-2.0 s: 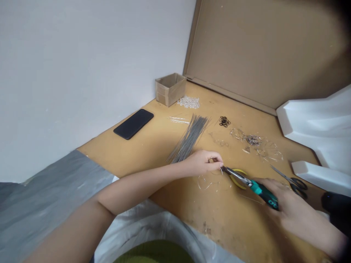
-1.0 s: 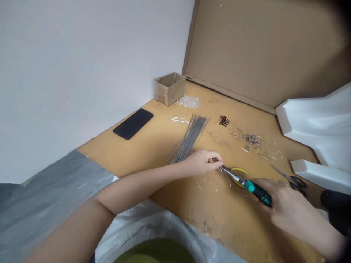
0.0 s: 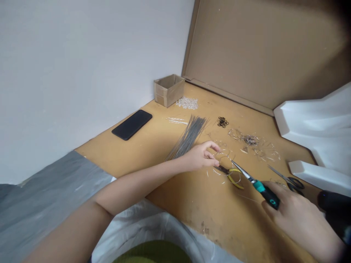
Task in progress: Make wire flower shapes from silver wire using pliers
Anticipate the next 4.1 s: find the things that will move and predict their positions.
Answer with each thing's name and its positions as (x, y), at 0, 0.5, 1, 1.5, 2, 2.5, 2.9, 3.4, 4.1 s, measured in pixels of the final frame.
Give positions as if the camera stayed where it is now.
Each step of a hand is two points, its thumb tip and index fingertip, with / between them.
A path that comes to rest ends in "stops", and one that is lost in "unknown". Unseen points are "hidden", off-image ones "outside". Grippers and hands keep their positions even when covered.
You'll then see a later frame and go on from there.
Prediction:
green-handled needle-nose pliers: (259, 187) (258, 189) (256, 189) (258, 191) (248, 185) (252, 167) (242, 162) (245, 166) (236, 181)
silver wire flower ring: (220, 159) (218, 162) (216, 162) (215, 163) (215, 162) (215, 171) (215, 171) (213, 173) (211, 165)
left hand: (220, 164)/(219, 153) (217, 157)/(215, 154) (216, 155)/(213, 153) (220, 155)/(214, 154) (217, 153)/(216, 155) (219, 161)/(216, 160) (221, 161)/(217, 162) (219, 158)/(216, 159) (216, 153)/(214, 155)
right hand: (265, 196)/(260, 187) (266, 200)/(259, 191) (263, 200)/(256, 189) (265, 201)/(257, 187) (250, 190)/(250, 182) (237, 171)/(239, 166) (230, 166)/(232, 162) (234, 170)/(235, 163) (236, 186)/(238, 177)

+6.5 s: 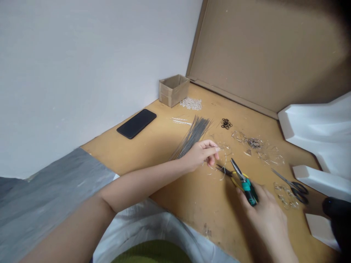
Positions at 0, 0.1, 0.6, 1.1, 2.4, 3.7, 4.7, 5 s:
green-handled needle-nose pliers: (246, 185) (243, 184) (240, 185) (241, 191) stops
silver wire flower ring: (218, 162) (218, 162) (221, 166) (220, 168) (226, 174) stops
left hand: (221, 149)/(217, 151) (222, 150)/(217, 152) (226, 155)/(220, 157) (226, 156)/(221, 159) (224, 162)/(220, 162) (223, 163)/(222, 163) stops
right hand: (240, 190)/(245, 184) (239, 187)/(246, 183) (236, 188)/(243, 179) (232, 170)/(225, 163) (240, 169)/(238, 167) stops

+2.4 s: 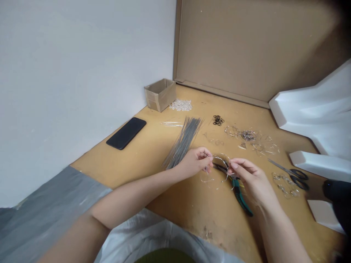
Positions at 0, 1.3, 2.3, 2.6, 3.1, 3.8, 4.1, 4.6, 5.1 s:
left hand: (215, 159)/(211, 160) (213, 161)/(214, 161) (214, 161)/(215, 159) (215, 160)/(215, 159) (215, 161)/(215, 160) (216, 161)/(216, 161) stops

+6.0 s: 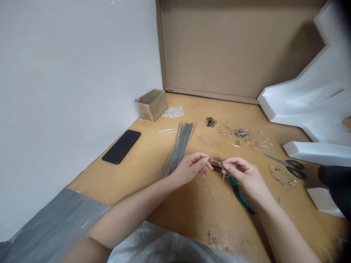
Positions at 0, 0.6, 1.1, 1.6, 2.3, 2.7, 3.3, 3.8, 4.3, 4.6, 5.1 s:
silver wire flower ring: (214, 174) (211, 183) (210, 171) (209, 174) (211, 174) (212, 176) (210, 178) (209, 179) (206, 208) (204, 201) (204, 196)
left hand: (210, 158)/(211, 162) (214, 167)/(211, 174) (207, 156)/(207, 163) (210, 162)/(206, 162) (210, 161)/(206, 166) (210, 163)/(206, 166) (208, 163)/(207, 164) (210, 166)/(206, 170) (218, 194)/(213, 195) (212, 185)/(208, 187) (211, 184)/(207, 185)
right hand: (224, 165)/(224, 165) (218, 170)/(217, 169) (221, 167)/(219, 158) (219, 168)/(215, 162) (220, 166)/(219, 167) (220, 165)/(216, 167) (220, 165)/(217, 169) (219, 167)/(216, 169) (216, 145)/(217, 146) (188, 132)/(188, 134) (168, 135)/(167, 130)

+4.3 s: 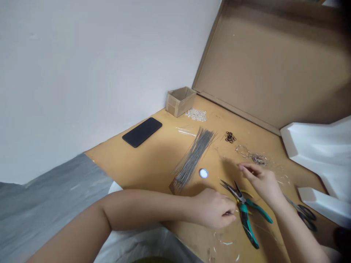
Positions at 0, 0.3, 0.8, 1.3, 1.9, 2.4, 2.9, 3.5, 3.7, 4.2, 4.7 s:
green-handled needle-nose pliers: (245, 205) (245, 205) (245, 205) (245, 205) (245, 205) (245, 205) (245, 205) (245, 205) (245, 205) (253, 201) (255, 196)
silver wire flower ring: (221, 228) (217, 219) (216, 214) (215, 214) (213, 213) stops
short silver wire piece: hidden hidden (185, 129) (185, 129) (228, 148) (237, 189) (233, 189) (231, 188) (230, 179) (228, 174) (231, 177)
left hand: (234, 219)/(227, 217) (226, 205)/(219, 204) (223, 203)/(217, 202) (223, 204)/(217, 201) (219, 201)/(212, 201) (216, 203)/(217, 197) (235, 189)/(233, 187) (235, 188)/(231, 185) (232, 178)/(227, 176) (229, 169)/(222, 168) (230, 169)/(222, 168)
right hand: (240, 167)/(238, 166) (212, 142)/(209, 143) (188, 136)/(188, 131) (190, 131)/(191, 131) (229, 149)/(227, 149) (241, 190)/(237, 186) (234, 195)/(230, 192) (233, 192)/(229, 193) (243, 207)/(244, 191) (251, 202)/(251, 192) (253, 200)/(251, 188)

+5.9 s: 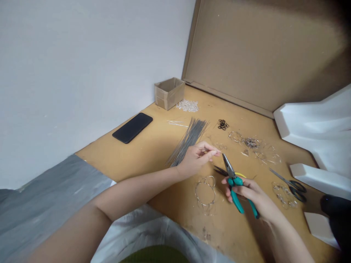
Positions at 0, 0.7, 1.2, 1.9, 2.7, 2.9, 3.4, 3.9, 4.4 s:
green-handled needle-nose pliers: (234, 181) (238, 167) (245, 156) stops
short silver wire piece: (220, 152) (218, 158) (221, 163) (215, 162) (217, 159) (214, 161) (214, 166) (215, 163) (215, 163)
yellow-handled small pliers: (230, 175) (233, 175) (240, 166) stops
left hand: (217, 152)/(215, 153) (223, 162)/(218, 163) (224, 166)/(219, 166) (213, 164)/(208, 165) (213, 158)/(213, 161) (213, 162)/(212, 164) (216, 167)/(212, 169) (215, 162)/(212, 163) (216, 162)/(213, 164)
right hand: (232, 186)/(223, 182) (237, 170)/(235, 158) (234, 158)/(228, 155) (223, 168)/(216, 166) (220, 163)/(215, 167) (217, 165)/(212, 166) (217, 168)/(211, 167) (217, 167)/(214, 167) (219, 167)/(216, 166)

